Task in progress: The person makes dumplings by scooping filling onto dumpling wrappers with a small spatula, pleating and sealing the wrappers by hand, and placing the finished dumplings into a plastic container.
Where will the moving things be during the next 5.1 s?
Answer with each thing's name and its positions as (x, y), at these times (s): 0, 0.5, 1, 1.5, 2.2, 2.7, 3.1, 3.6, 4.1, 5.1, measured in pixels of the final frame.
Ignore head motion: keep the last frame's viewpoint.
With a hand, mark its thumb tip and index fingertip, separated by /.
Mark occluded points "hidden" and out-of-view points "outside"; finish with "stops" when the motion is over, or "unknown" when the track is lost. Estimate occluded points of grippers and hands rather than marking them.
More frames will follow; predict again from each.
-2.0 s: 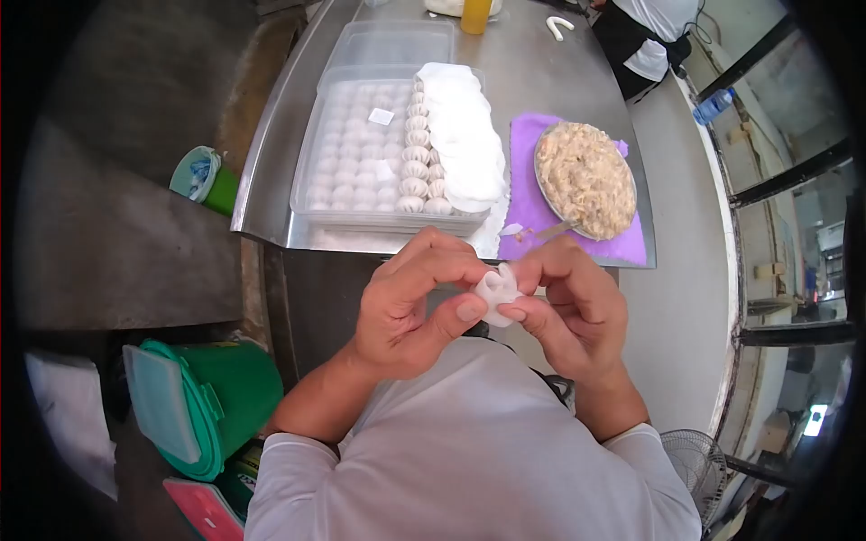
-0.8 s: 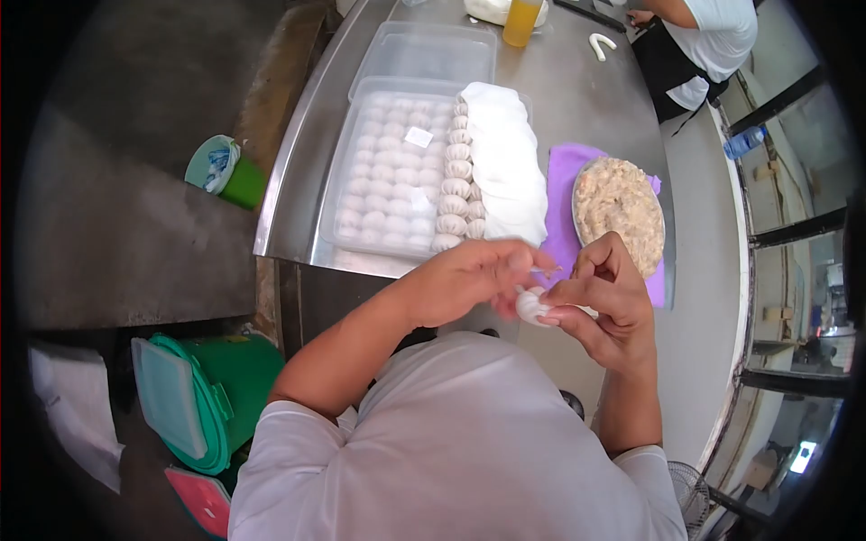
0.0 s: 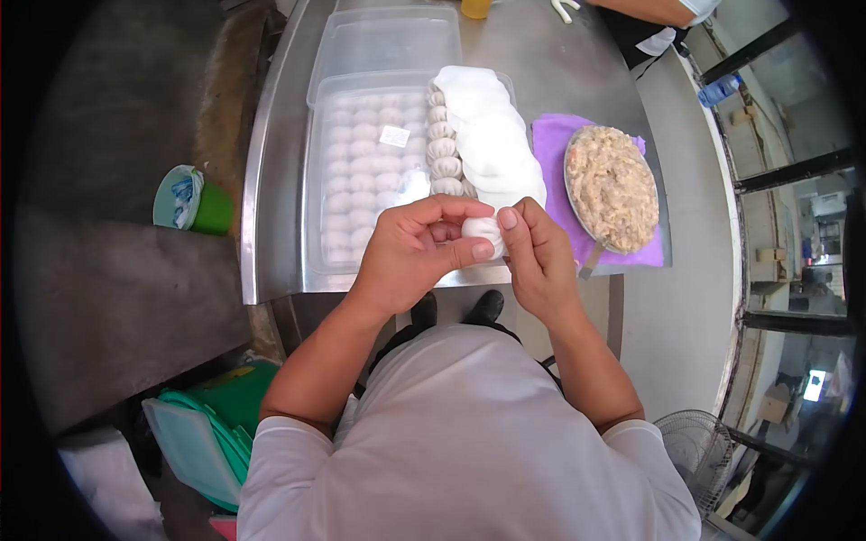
white pleated dumpling: (483, 237) (468, 170) (406, 85) (418, 85) stops
white dumpling wrapper / dumpling: hidden hidden hidden hidden hidden (492, 133) (500, 118) (554, 74) (652, 225) (618, 270)
small metal spatula: (591, 261) (591, 261) (591, 261) (591, 261) (591, 261) (591, 261) (591, 261) (591, 261) (600, 259) (616, 256)
left hand: (486, 249)/(487, 209) (484, 187)/(477, 140) (405, 89)/(408, 70) (411, 93)/(410, 72) (374, 171)/(367, 161) (386, 191)/(382, 180) (386, 193)/(383, 184) (478, 111)/(460, 72) (647, 237)/(651, 211) (595, 260)/(604, 250)
right hand: (505, 213)/(510, 243) (497, 146)/(495, 172) (508, 168)/(507, 172) (500, 111)/(507, 106) (470, 118)/(485, 107) (504, 147)/(497, 142) (514, 105)/(501, 95) (568, 52)/(556, 38) (666, 193)/(637, 192) (646, 254)/(625, 241)

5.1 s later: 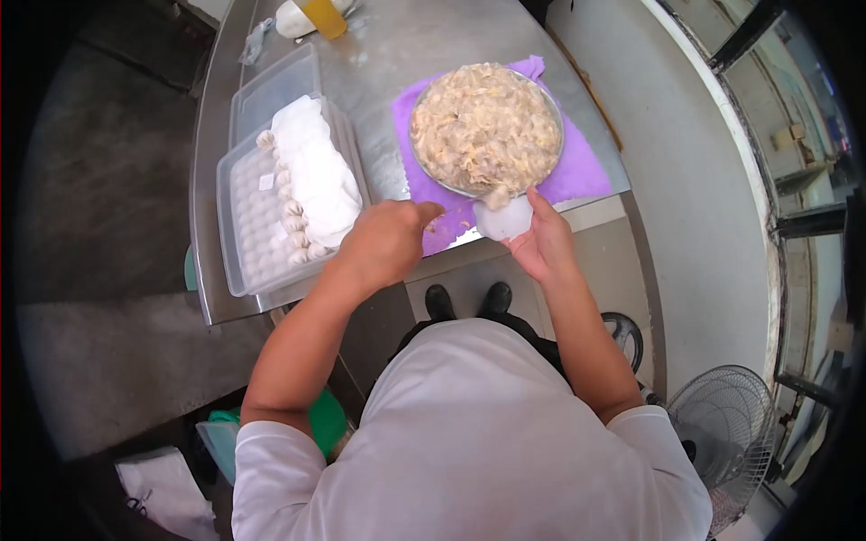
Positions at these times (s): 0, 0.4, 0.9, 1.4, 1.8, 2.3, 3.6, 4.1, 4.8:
white dumpling wrapper / dumpling: (502, 218) (513, 223) (514, 220) (512, 225) (511, 227) (494, 220) (248, 318) (232, 327) (227, 337)
small metal spatula: (457, 207) (484, 218) (463, 223) (494, 235) (487, 233) (404, 210) stops
left hand: (410, 223)/(433, 206) (429, 242)/(458, 223) (423, 249)/(451, 228) (429, 254)/(459, 235) (419, 256)/(449, 233) (466, 208)/(462, 192) (263, 357)/(268, 301) (247, 343)/(233, 307) (244, 358)/(227, 328)
right hand: (534, 186)/(506, 180) (539, 197)/(513, 192) (548, 195)/(513, 193) (548, 195)/(512, 196) (538, 200)/(505, 203) (514, 203)/(490, 193) (256, 335)/(241, 278) (245, 339)/(234, 289) (245, 343)/(237, 334)

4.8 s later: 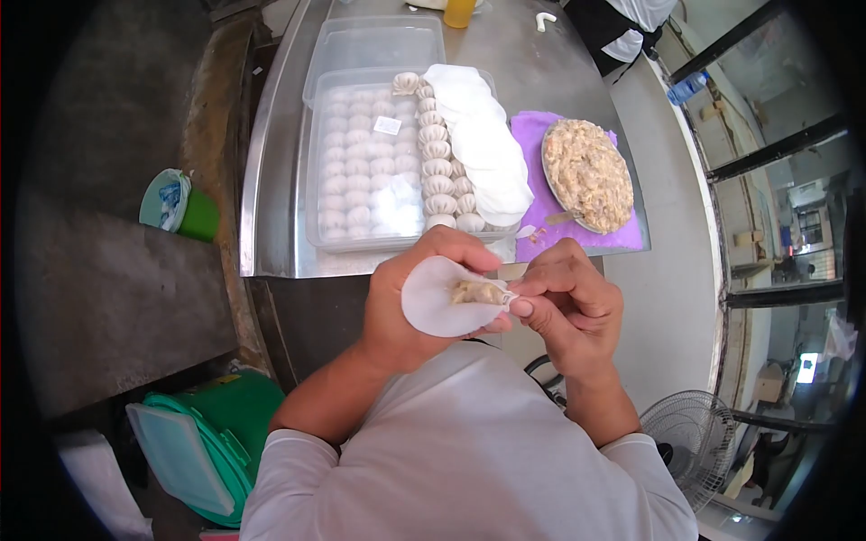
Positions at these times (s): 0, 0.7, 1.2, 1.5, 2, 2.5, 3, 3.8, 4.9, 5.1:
white dumpling wrapper / dumpling: (455, 295) (470, 295) (502, 292) (527, 283) (591, 276) (636, 265) (624, 259) (494, 195) (385, 99) (403, 95)
left hand: (509, 326)/(495, 280) (515, 324)/(503, 280) (534, 316)/(533, 272) (550, 308)/(552, 266) (615, 293)/(612, 257) (655, 273)/(650, 247) (641, 256)/(638, 239) (488, 180)/(495, 156) (386, 101)/(379, 80) (402, 95)/(403, 79)
right hand: (515, 304)/(516, 290) (519, 306)/(521, 288) (542, 290)/(548, 282) (558, 285)/(566, 276) (620, 282)/(625, 271) (669, 259)/(669, 254) (654, 255)/(656, 246) (541, 191)/(536, 177) (497, 165)/(487, 168) (496, 175)/(490, 174)

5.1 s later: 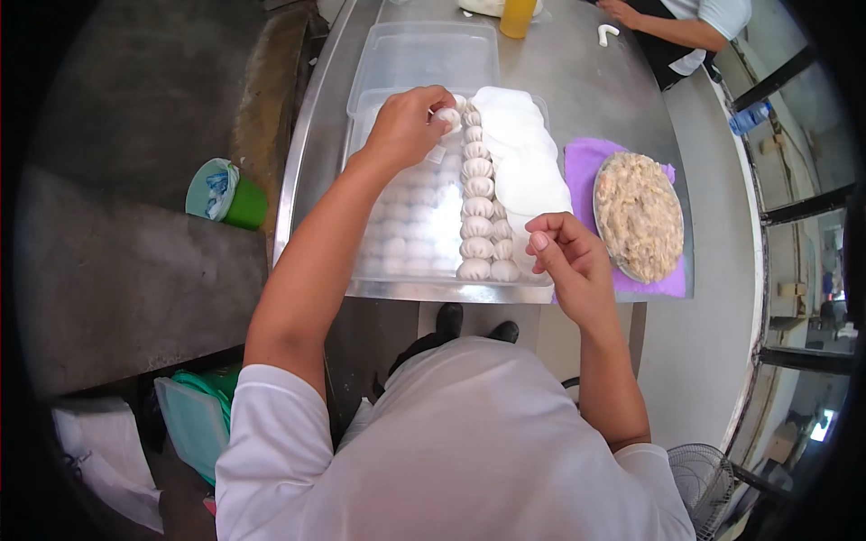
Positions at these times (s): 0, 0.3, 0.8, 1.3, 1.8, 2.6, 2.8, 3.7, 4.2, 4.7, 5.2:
white dumpling wrapper / dumpling: hidden hidden hidden hidden (534, 179) (590, 170) (616, 195) (640, 316) (626, 302) (608, 326) (611, 324)
small metal spatula: (600, 268) (600, 268) (600, 268) (600, 268) (600, 268) (600, 268) (600, 268) (629, 254) (619, 276) (595, 294) (625, 306)
left hand: (446, 124)/(447, 106) (451, 122)/(460, 105) (452, 123)/(454, 92) (428, 169)/(424, 153) unknown
right hand: (533, 236)/(528, 231) (551, 237)/(546, 234) (538, 199)/(542, 186) (524, 213)/(521, 200) (547, 167)/(540, 155) (632, 140)/(623, 119) (674, 197)/(649, 193) (662, 303)/(644, 295) (649, 288)/(630, 281) (627, 306)/(607, 305) (635, 310)/(616, 304)

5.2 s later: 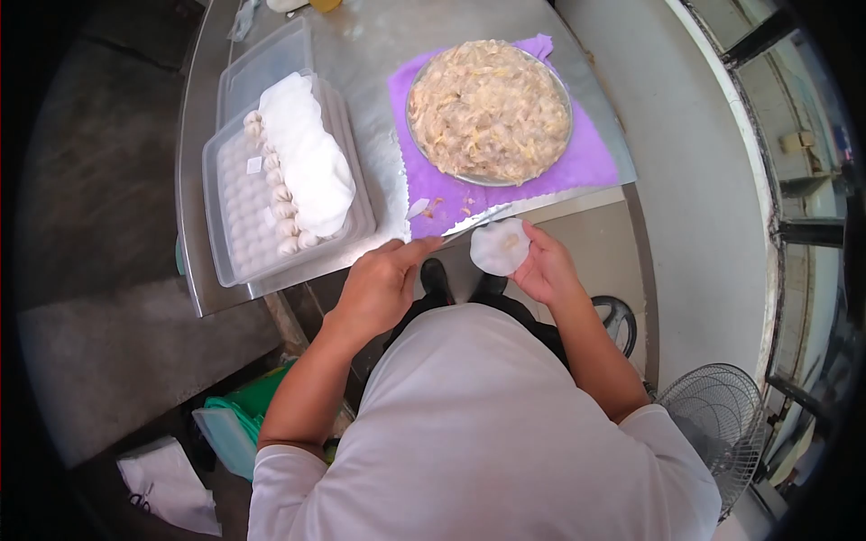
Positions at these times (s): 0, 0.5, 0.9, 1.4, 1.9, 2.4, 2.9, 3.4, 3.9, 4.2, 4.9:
white dumpling wrapper / dumpling: (499, 248) (529, 224) (521, 204) (531, 204) (529, 209) (510, 203) (426, 231) (268, 330) (228, 339) (210, 347) (209, 352)
small metal spatula: (470, 226) (466, 177) (477, 190) (503, 208) (500, 211) (414, 198) stops
left hand: (411, 270)/(437, 242) (400, 200)/(433, 175) (416, 214)/(450, 191) (438, 239)/(475, 214) (431, 240)/(470, 212) (493, 195)/(494, 178) (390, 278)/(405, 225) (310, 356)/(268, 300) (248, 352)/(227, 320) (234, 364)/(211, 338) (228, 373)/(214, 346)
right hand: (527, 221)/(502, 221) (561, 195)/(534, 194) (552, 176)/(524, 169) (562, 178)/(532, 174) (563, 181)/(530, 180) (541, 186)/(511, 174) (458, 261)/(442, 203) (302, 339)/(285, 273) (248, 344)/(233, 321) (217, 352)/(212, 339) (212, 360)/(207, 352)

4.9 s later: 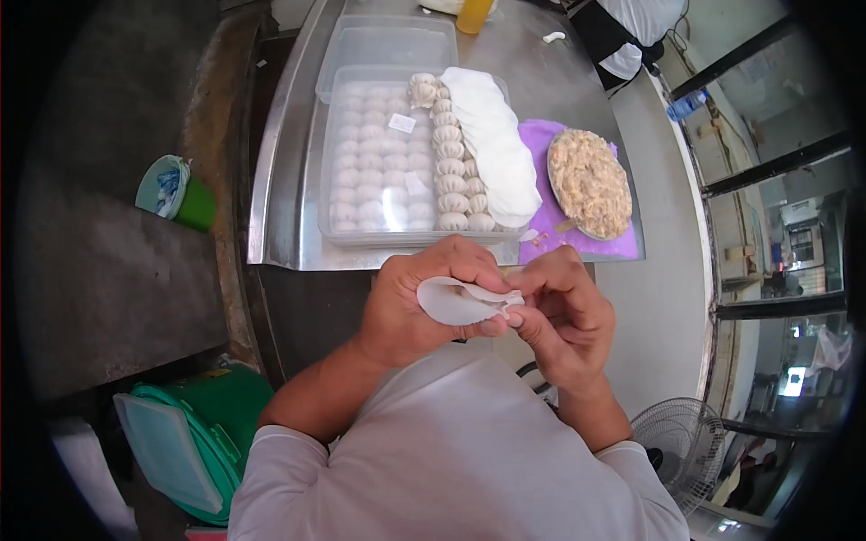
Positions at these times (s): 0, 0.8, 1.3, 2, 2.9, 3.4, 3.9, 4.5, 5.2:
white dumpling wrapper / dumpling: (464, 300) (495, 279) (546, 278) (643, 269) (602, 243) (514, 194) (475, 152) (426, 105) (424, 102)
left hand: (507, 331)/(495, 290) (517, 298)/(509, 265) (553, 293)/(553, 262) (639, 272)/(638, 250) (594, 231)/(603, 233) (516, 207)/(517, 170) (481, 163)/(474, 134) (422, 110)/(428, 97) (426, 111)/(408, 85)
right hand: (507, 307)/(511, 293) (522, 302)/(527, 287) (560, 291)/(564, 280) (650, 272)/(650, 262) (615, 250)/(621, 231) (529, 182)/(531, 204) (514, 166)/(500, 185) (523, 177)/(520, 180) (471, 99)/(475, 92)

